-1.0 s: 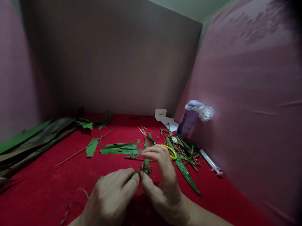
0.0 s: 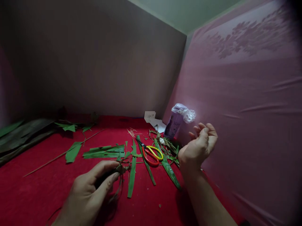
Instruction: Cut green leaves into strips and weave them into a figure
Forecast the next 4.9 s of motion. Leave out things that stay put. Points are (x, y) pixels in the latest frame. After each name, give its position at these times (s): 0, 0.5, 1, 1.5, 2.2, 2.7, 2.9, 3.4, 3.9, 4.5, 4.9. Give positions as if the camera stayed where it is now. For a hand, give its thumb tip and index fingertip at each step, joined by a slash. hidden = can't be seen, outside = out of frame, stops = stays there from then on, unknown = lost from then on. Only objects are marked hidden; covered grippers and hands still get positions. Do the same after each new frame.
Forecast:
left hand: (120, 174)/(121, 168) (120, 168)/(116, 164) (120, 168)/(117, 164) (123, 172)/(121, 165) (126, 176)/(125, 168) (125, 174)/(126, 179) (124, 175)/(125, 176) (121, 175)/(125, 177) (124, 173)/(124, 175) (126, 173)/(124, 170) (123, 170)/(121, 173)
right hand: (209, 129)/(210, 125) (132, 156)/(127, 159) (161, 136)/(156, 135) (124, 168)/(126, 175) (123, 166)/(131, 172) (122, 169)/(129, 174) stops

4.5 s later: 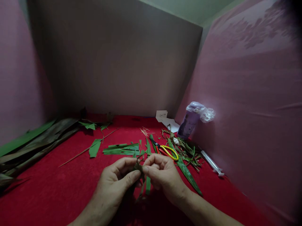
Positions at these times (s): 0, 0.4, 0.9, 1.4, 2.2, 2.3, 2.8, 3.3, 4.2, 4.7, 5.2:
partly woven green leaf figure: (139, 169) (138, 170) (137, 171) (139, 173) (139, 173) (139, 173) (135, 173) (132, 170) (134, 170) (131, 171) (130, 170)
left hand: (146, 170)/(143, 167) (142, 167)/(140, 170) (140, 162)/(141, 167) (143, 166)/(141, 171) (144, 167)/(141, 172) (144, 167)/(141, 172) (140, 164)/(137, 168) (138, 160)/(137, 159) (139, 163)/(138, 162) (138, 161)/(136, 161) (138, 160)/(135, 162)
right hand: (141, 167)/(147, 171) (142, 166)/(146, 171) (141, 164)/(147, 170) (142, 165)/(147, 170) (143, 165)/(148, 169) (143, 165)/(148, 169) (146, 159)/(144, 160) (139, 172)/(141, 178) (143, 179)/(140, 172) (140, 173)/(141, 170) (141, 174)/(141, 171)

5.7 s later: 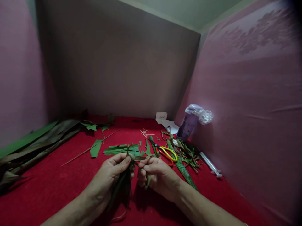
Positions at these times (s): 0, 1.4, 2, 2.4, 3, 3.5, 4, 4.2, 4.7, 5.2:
partly woven green leaf figure: (130, 169) (131, 170) (132, 171) (132, 172) (132, 172) (134, 172) (136, 174) (140, 175) (146, 183) (146, 172)
left hand: (135, 159)/(133, 162) (136, 160)/(134, 166) (138, 161)/(135, 166) (138, 163)/(136, 168) (139, 162)/(135, 170) (139, 164)/(133, 174) (140, 166)/(136, 170) (141, 170)/(136, 171) (146, 186)/(147, 182) (139, 175)/(144, 178)
right hand: (144, 171)/(142, 166) (143, 168)/(141, 168) (139, 168)/(141, 172) (139, 168)/(143, 171) (139, 167)/(143, 170) (141, 166)/(143, 169) (143, 167)/(142, 171) (145, 167)/(144, 173) (153, 165)/(147, 171) (161, 154)/(158, 144)

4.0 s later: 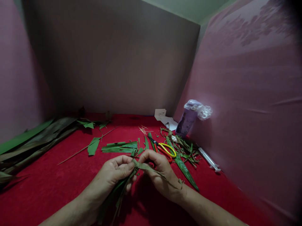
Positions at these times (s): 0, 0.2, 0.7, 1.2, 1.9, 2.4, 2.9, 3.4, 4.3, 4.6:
partly woven green leaf figure: (134, 171) (137, 172) (144, 180) (143, 168) (140, 168) (141, 169) (144, 169) (144, 168) (143, 162) (144, 163)
left hand: (138, 163)/(134, 167) (139, 167)/(134, 168) (143, 183)/(145, 179) (136, 172)/(142, 175) (120, 185)/(136, 172) (117, 186)/(136, 175) (129, 172)/(141, 166) (128, 166)/(139, 161) (136, 170)/(142, 170) (137, 170)/(143, 170)
right hand: (141, 164)/(140, 168) (142, 164)/(141, 169) (151, 162)/(144, 168) (159, 150)/(156, 141) (156, 178)/(145, 179) (162, 189)/(146, 191) (154, 173)/(149, 171) (148, 168)/(140, 165) (143, 166)/(147, 169) (143, 166)/(146, 165)

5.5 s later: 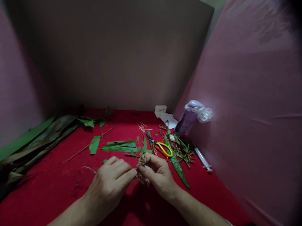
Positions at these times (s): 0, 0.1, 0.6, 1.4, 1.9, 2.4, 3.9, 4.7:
partly woven green leaf figure: (141, 168) (141, 169) (141, 173) (141, 170) (141, 169) (141, 170) (134, 171) (135, 172)
left hand: (133, 176)/(136, 180) (134, 175)/(136, 180) (135, 175)/(138, 180) (135, 174)/(138, 177) (134, 174)/(137, 178) (135, 175)/(138, 178) (116, 178)/(132, 166) (125, 173)/(137, 166)
right hand: (140, 166)/(141, 169) (140, 165)/(140, 166) (141, 164)/(143, 167) (146, 159)/(148, 163) (149, 155)/(146, 159) (148, 155)/(148, 161) (153, 216)/(144, 212) (151, 224)/(138, 220)

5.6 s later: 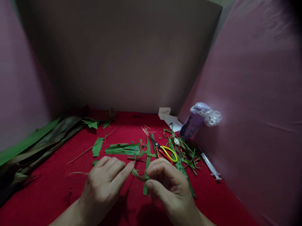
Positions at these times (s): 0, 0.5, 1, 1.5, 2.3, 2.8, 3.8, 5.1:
partly woven green leaf figure: (135, 173) (134, 173) (137, 178) (140, 183) (142, 187) (141, 184) (145, 183) (140, 178)
left hand: (127, 172)/(135, 166) (127, 171)/(135, 164) (130, 179)/(138, 169) (128, 188)/(140, 176) (132, 190)/(144, 179) (134, 184)/(145, 178) (135, 184)/(144, 181) (131, 175)/(140, 172)
right hand: (147, 184)/(148, 183) (145, 183)/(140, 185) (150, 184)/(142, 184) (155, 181)/(146, 183) (149, 182)/(144, 187) (151, 179)/(149, 180) (155, 175)/(153, 172) (154, 182)/(151, 182)

